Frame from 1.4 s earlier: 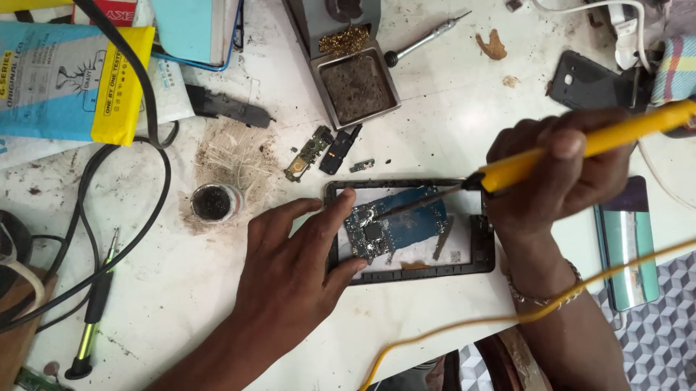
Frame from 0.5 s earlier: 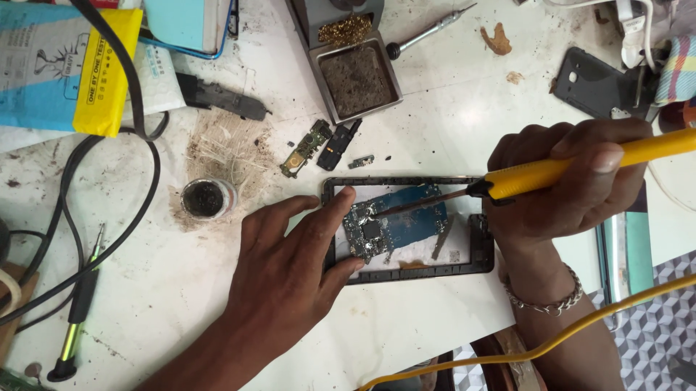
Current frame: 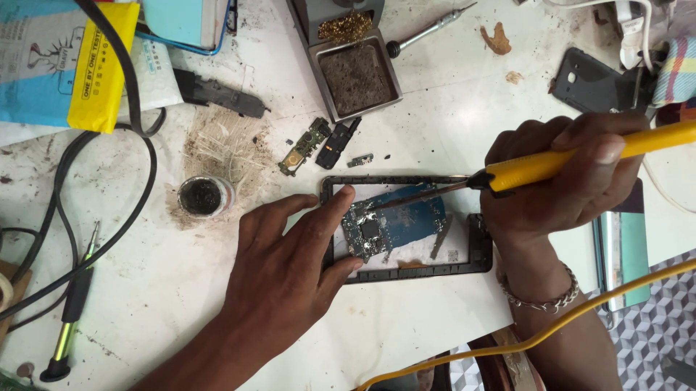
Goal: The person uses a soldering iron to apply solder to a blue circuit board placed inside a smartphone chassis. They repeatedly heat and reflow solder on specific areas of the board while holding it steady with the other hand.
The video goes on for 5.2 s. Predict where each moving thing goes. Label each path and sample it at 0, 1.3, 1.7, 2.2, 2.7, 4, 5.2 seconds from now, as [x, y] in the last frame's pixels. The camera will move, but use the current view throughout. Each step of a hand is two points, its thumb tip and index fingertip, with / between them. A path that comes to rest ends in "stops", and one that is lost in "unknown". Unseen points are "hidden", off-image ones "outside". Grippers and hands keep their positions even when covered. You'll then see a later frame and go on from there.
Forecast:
yellow soldering iron: [526, 169] [524, 141] [532, 139] [517, 135] [508, 134] [507, 136] [478, 141]
right hand: [619, 145]/[579, 142] [608, 108]/[563, 116] [611, 103]/[565, 112] [587, 98]/[538, 115] [574, 100]/[530, 116] [585, 97]/[541, 114] [548, 97]/[509, 114]

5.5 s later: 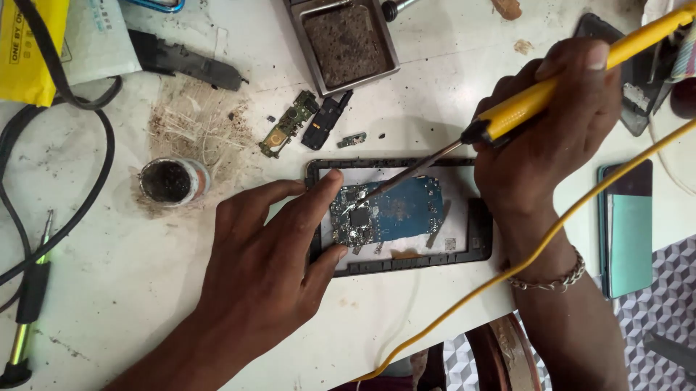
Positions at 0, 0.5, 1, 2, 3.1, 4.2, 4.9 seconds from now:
yellow soldering iron: [513, 112] [509, 116] [514, 113] [498, 125] [528, 133] [524, 119] [524, 119]
right hand: [597, 69]/[541, 90] [587, 73]/[535, 89] [600, 74]/[542, 86] [593, 80]/[540, 86] [647, 89]/[587, 96] [627, 80]/[562, 94] [628, 79]/[560, 88]

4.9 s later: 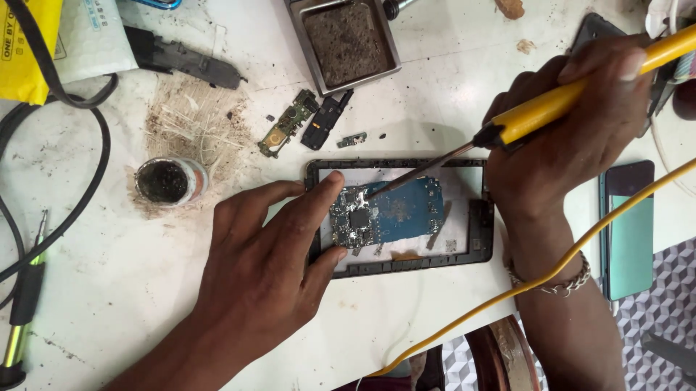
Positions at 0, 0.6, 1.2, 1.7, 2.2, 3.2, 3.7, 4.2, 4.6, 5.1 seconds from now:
yellow soldering iron: [527, 117] [532, 115] [526, 125] [523, 125] [526, 124] [528, 113] [520, 116] [527, 110] [511, 106] [507, 106]
blue circuit board: [386, 212] [385, 212] [385, 214] [386, 212] [385, 212] [386, 210] [387, 210] [386, 211] [388, 209] [346, 222]
left hand: [340, 256]/[334, 175] [341, 255]/[334, 173] [340, 257]/[333, 174] [341, 256]/[334, 176] [340, 257]/[333, 177] [339, 256]/[333, 175] [340, 257]/[333, 174] [340, 256]/[332, 174] [342, 255]/[337, 171] [296, 255]/[283, 183]
right hand: [635, 77]/[564, 86] [636, 77]/[566, 87] [634, 86]/[573, 88] [634, 83]/[573, 90] [638, 85]/[579, 89] [630, 81]/[564, 90] [626, 78]/[562, 85] [629, 73]/[561, 91] [606, 67]/[540, 87] [579, 42]/[519, 72]

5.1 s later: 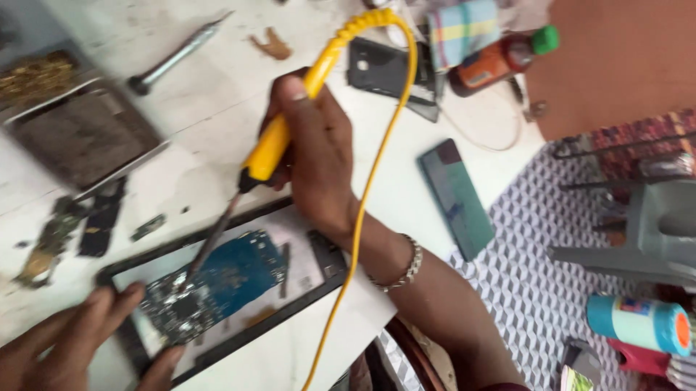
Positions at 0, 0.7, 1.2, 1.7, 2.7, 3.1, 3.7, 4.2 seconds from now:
yellow soldering iron: [272, 147] [270, 138] [265, 136] [265, 127] [267, 128] [266, 127] [261, 124] [258, 128]
blue circuit board: [212, 288] [212, 263] [210, 262] [204, 277] [177, 288] [176, 290] [165, 290] [161, 291]
left hand: [166, 346]/[112, 282] [150, 276]/[162, 258] [153, 287]/[129, 242] [158, 349]/[88, 275] [145, 351]/[54, 281] [139, 352]/[54, 284] [135, 351]/[41, 280] [134, 353]/[40, 281]
right hand: [292, 82]/[274, 113] [288, 81]/[273, 106] [283, 75]/[268, 103] [292, 55]/[271, 91] [316, 47]/[279, 88] [315, 51]/[280, 87] [312, 49]/[279, 88] [304, 57]/[273, 93]

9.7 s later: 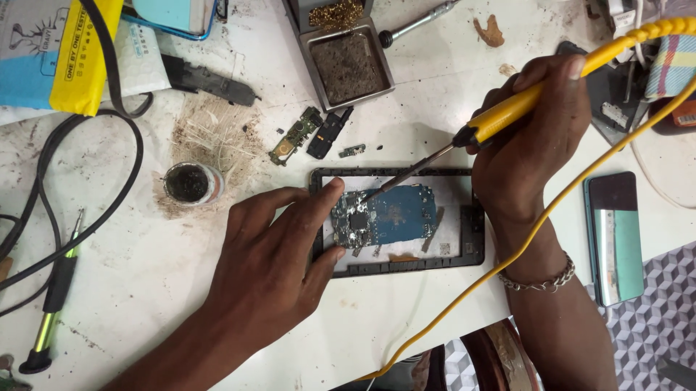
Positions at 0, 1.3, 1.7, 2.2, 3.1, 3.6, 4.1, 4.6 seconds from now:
left hand: [338, 255]/[334, 180] [315, 239]/[328, 218] [310, 246]/[324, 238] [308, 245]/[322, 239] [307, 247]/[321, 240] [309, 247]/[321, 239] [310, 245]/[321, 234] [315, 242]/[321, 225]

